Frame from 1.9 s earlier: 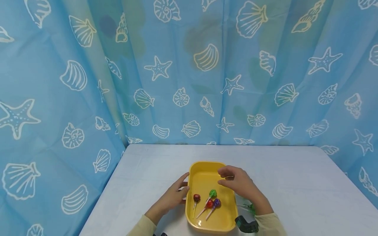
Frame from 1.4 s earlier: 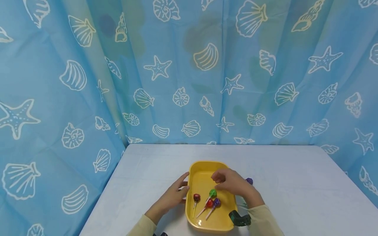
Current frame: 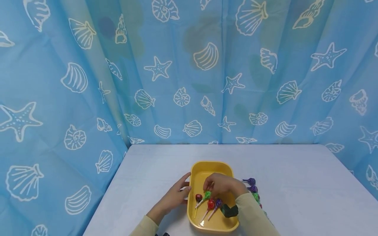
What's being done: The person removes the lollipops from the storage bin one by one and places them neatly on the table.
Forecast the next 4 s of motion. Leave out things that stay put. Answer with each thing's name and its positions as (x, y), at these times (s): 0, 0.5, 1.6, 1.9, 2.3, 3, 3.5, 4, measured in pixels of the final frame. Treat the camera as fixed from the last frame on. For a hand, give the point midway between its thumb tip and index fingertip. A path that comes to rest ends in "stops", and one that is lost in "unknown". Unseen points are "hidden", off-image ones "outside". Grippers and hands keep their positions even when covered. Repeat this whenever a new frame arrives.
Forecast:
green lollipop: (208, 195) (206, 195) (225, 176) (235, 173) (246, 170) (264, 175) (273, 182) (275, 186)
right hand: (210, 192) (209, 191) (226, 175) (235, 171) (245, 168) (262, 173) (272, 179) (274, 183)

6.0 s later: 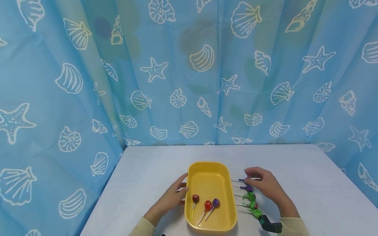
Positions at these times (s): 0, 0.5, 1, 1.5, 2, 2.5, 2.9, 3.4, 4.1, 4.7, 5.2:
bright red lollipop: (209, 205) (209, 205) (209, 205) (209, 205) (209, 205) (207, 206) (205, 206) (203, 205) (204, 199) (211, 189) (223, 184)
right hand: (244, 173) (232, 173) (220, 179) (211, 189) (208, 195) (207, 200) (205, 200) (204, 201) (206, 197) (213, 186) (224, 182)

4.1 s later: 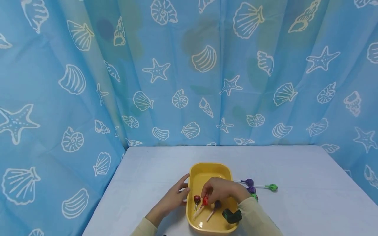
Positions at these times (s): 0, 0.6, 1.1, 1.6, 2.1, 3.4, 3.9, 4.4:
bright red lollipop: (206, 201) (213, 190) (225, 186) (241, 185) (258, 189) (277, 195) stops
right hand: (208, 198) (215, 188) (226, 184) (241, 183) (257, 187) (276, 191) (275, 191) (275, 186)

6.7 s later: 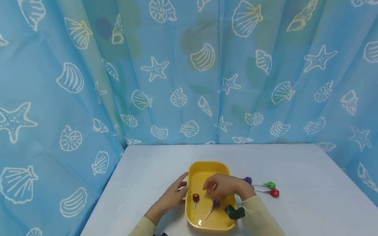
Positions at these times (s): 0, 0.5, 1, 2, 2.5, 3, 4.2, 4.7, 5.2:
purple lollipop: (216, 203) (211, 203) (207, 203) (204, 200) (208, 189) (217, 179) (261, 186) (274, 192) (278, 200)
right hand: (210, 192) (211, 198) (210, 200) (207, 199) (210, 187) (218, 178) (258, 183) (271, 189) (275, 196)

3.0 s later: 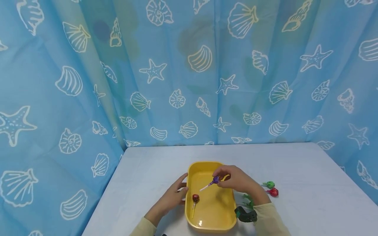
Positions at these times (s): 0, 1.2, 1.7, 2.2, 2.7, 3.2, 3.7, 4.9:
purple lollipop: (216, 180) (260, 185) (273, 192) (277, 199) stops
right hand: (217, 178) (258, 183) (270, 188) (274, 196) (275, 197) (277, 193) (266, 182) (227, 172)

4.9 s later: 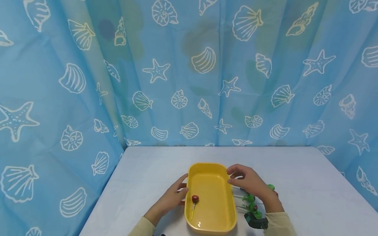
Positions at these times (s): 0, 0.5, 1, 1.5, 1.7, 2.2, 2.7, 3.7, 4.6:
dark red-brown lollipop: (196, 199) (196, 199) (196, 199) (196, 199) (196, 199) (195, 199) (197, 199) (203, 186) (216, 179)
right hand: (228, 174) (216, 174) (205, 176) (199, 189) (199, 192) (197, 198) (199, 198) (205, 185) (216, 178)

